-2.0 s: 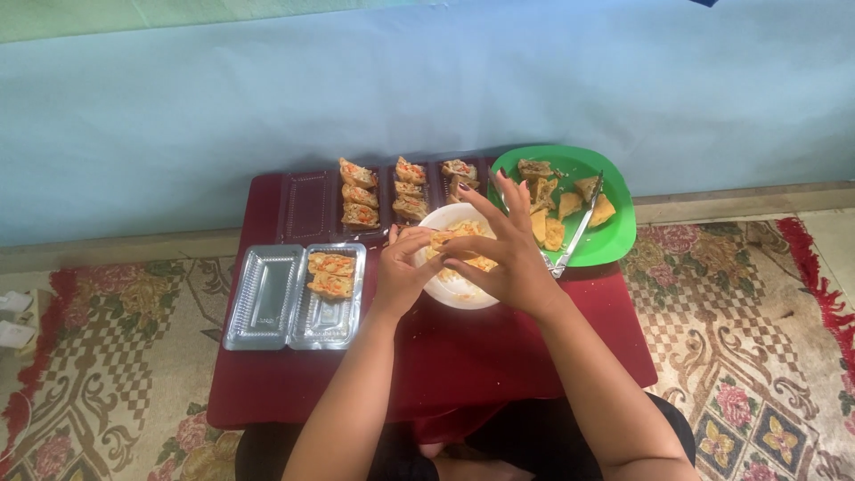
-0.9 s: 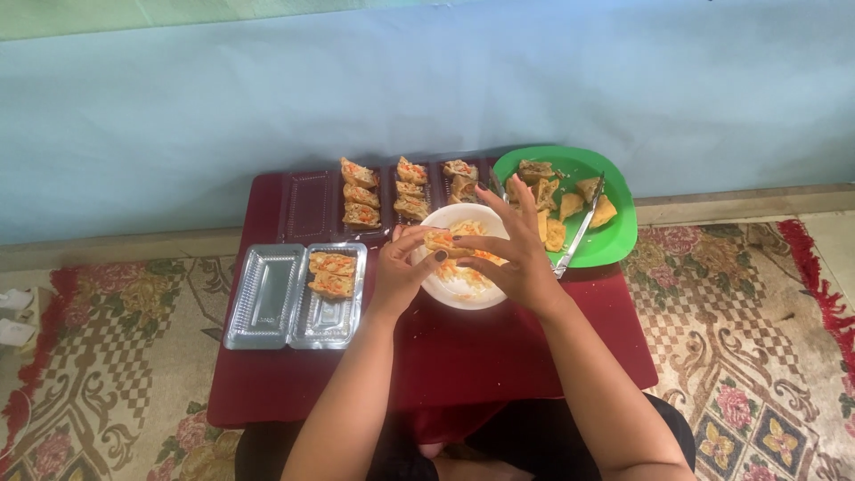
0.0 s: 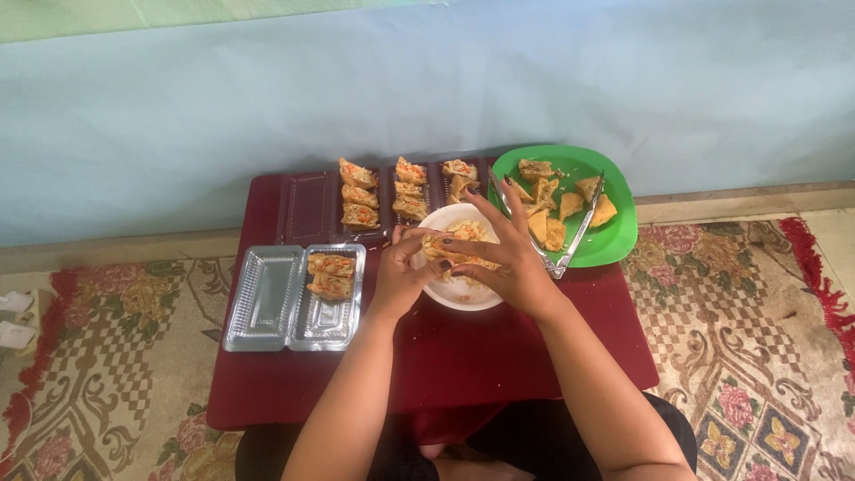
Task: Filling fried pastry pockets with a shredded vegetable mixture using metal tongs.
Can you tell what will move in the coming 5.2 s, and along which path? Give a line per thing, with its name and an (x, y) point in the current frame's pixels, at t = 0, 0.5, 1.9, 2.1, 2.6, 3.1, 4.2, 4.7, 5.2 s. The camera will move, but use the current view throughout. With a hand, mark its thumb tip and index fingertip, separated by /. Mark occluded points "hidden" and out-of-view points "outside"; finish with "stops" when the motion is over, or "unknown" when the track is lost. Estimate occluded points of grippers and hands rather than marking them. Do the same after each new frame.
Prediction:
stuffed fried pastry pocket: (438, 246) (437, 249) (435, 249) (435, 252) (438, 250) (437, 253) (308, 318) (317, 312) (315, 329)
left hand: (453, 263)/(446, 252) (457, 264)/(451, 249) (453, 263)/(444, 246) (453, 262)/(445, 245) (454, 255)/(444, 235) (440, 251)/(435, 227) (309, 327)/(304, 302) (322, 321)/(303, 294) (506, 276)/(477, 178)
right hand: (451, 269)/(444, 245) (451, 266)/(442, 246) (455, 261)/(445, 246) (461, 264)/(453, 255) (458, 269)/(457, 245) (459, 260)/(454, 250) (333, 325)/(326, 319) (340, 318)/(334, 310) (492, 207)/(469, 168)

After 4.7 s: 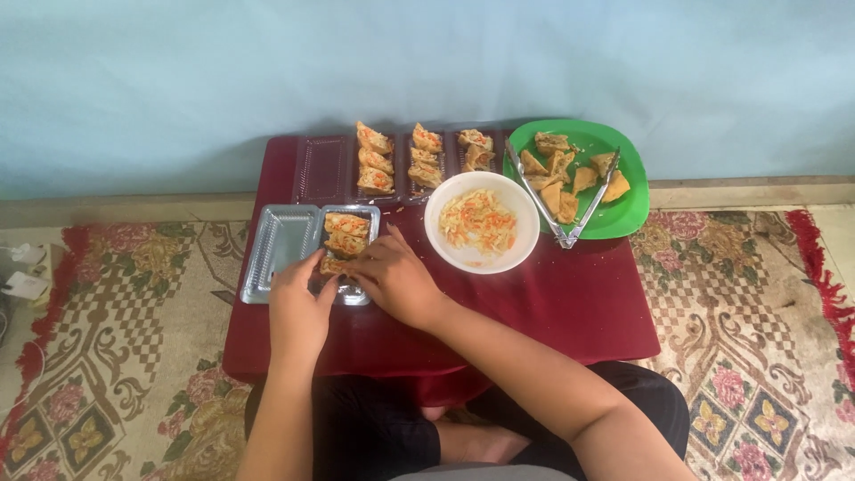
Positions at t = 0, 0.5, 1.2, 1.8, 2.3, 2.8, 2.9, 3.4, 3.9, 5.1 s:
left hand: (336, 279)/(319, 253) (529, 225)/(505, 130) (524, 180)/(518, 137) (477, 169)/(485, 148) (504, 192)/(495, 154) (541, 221)/(544, 147) (504, 213)/(498, 172) (355, 317)/(350, 292) (355, 308)/(354, 297) (356, 297)/(340, 306)
right hand: (354, 277)/(349, 269) (511, 171)/(491, 132) (562, 151)/(539, 111) (541, 174)/(538, 119) (609, 152)/(588, 104) (562, 157)/(522, 119) (580, 159)/(557, 116) (384, 300)/(375, 282) (370, 301)/(362, 284) (372, 284)/(360, 277)

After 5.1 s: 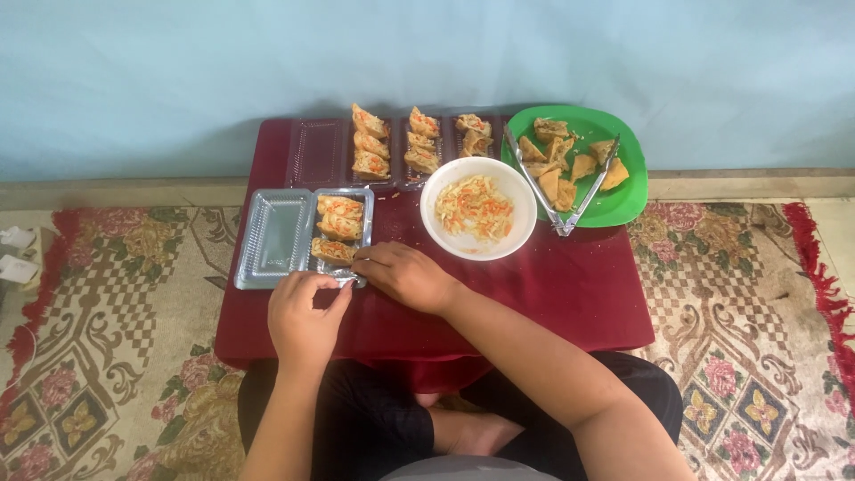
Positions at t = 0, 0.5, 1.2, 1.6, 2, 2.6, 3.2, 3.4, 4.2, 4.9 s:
stuffed fried pastry pocket: (334, 250) (331, 247) (329, 242) (327, 242) (303, 201) (302, 165) (306, 160) stops
clear plastic clamshell container with pastries: (306, 238) (304, 236) (302, 234) (302, 232) (273, 190) (277, 159) (282, 153) (287, 152) stops
left hand: (351, 283)/(334, 292) (336, 301)/(325, 300) (300, 259)/(305, 250) (304, 259)/(303, 238) (279, 224)/(276, 201) (280, 176)/(280, 165) (264, 159)/(284, 176) (266, 155)/(285, 171) (346, 169)/(351, 153) (421, 213)/(422, 188)
right hand: (366, 270)/(354, 263) (370, 276)/(356, 258) (369, 264)/(354, 254) (368, 268)/(351, 258) (353, 231)/(334, 219) (349, 189)/(334, 180) (355, 188)/(343, 182) (360, 192)/(349, 189) (563, 179)/(555, 159) (566, 214)/(568, 194)

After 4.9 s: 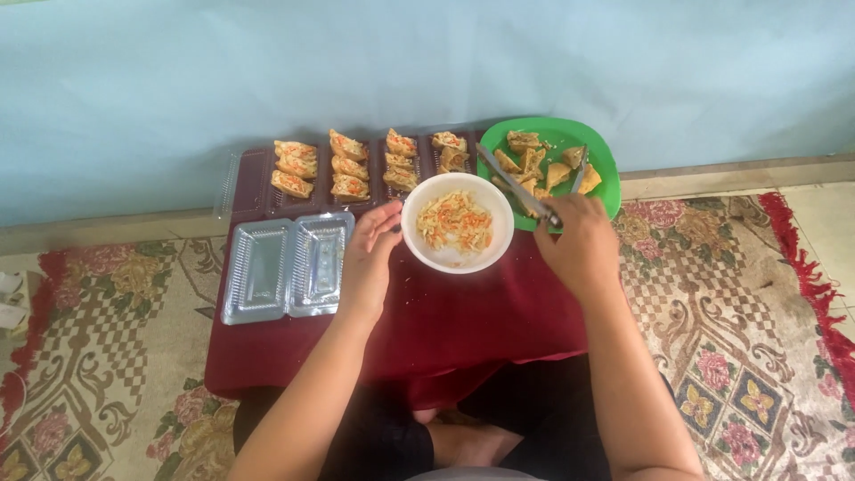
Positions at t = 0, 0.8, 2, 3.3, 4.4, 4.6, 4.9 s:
metal tongs: (542, 187) (459, 168) (467, 183) (489, 188) (481, 187) (476, 195) (476, 195)
left hand: (400, 231)/(400, 206) (481, 221)/(480, 117) (495, 185)/(503, 171) (416, 192)/(431, 171) (408, 241)/(397, 210) stops
right hand: (544, 222)/(543, 203) (491, 154)/(469, 138) (465, 111)/(461, 102) (454, 206)/(464, 191) (458, 192)/(475, 185) (450, 200)/(467, 191) (450, 203)/(461, 193)

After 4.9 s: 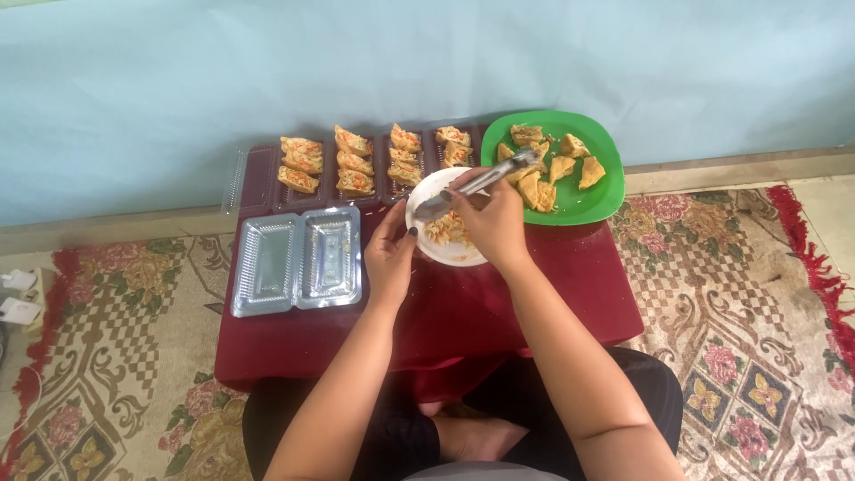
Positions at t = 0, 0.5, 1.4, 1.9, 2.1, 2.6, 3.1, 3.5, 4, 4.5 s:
metal tongs: (477, 183) (489, 177) (472, 210) (491, 201) (478, 205) (495, 213) (480, 207) (517, 201) (513, 199) (527, 198)
shredded vegetable mixture: (450, 223) (451, 218) (450, 214) (454, 216) (451, 211) stops
right hand: (452, 192)/(462, 182) (456, 189)/(473, 175) (456, 227)/(454, 206) (461, 211)/(473, 196) (457, 218)/(466, 203) (471, 231)/(480, 212) (460, 223)/(468, 209) (497, 224)/(506, 207) (488, 219)/(499, 201) (507, 227)/(509, 208)

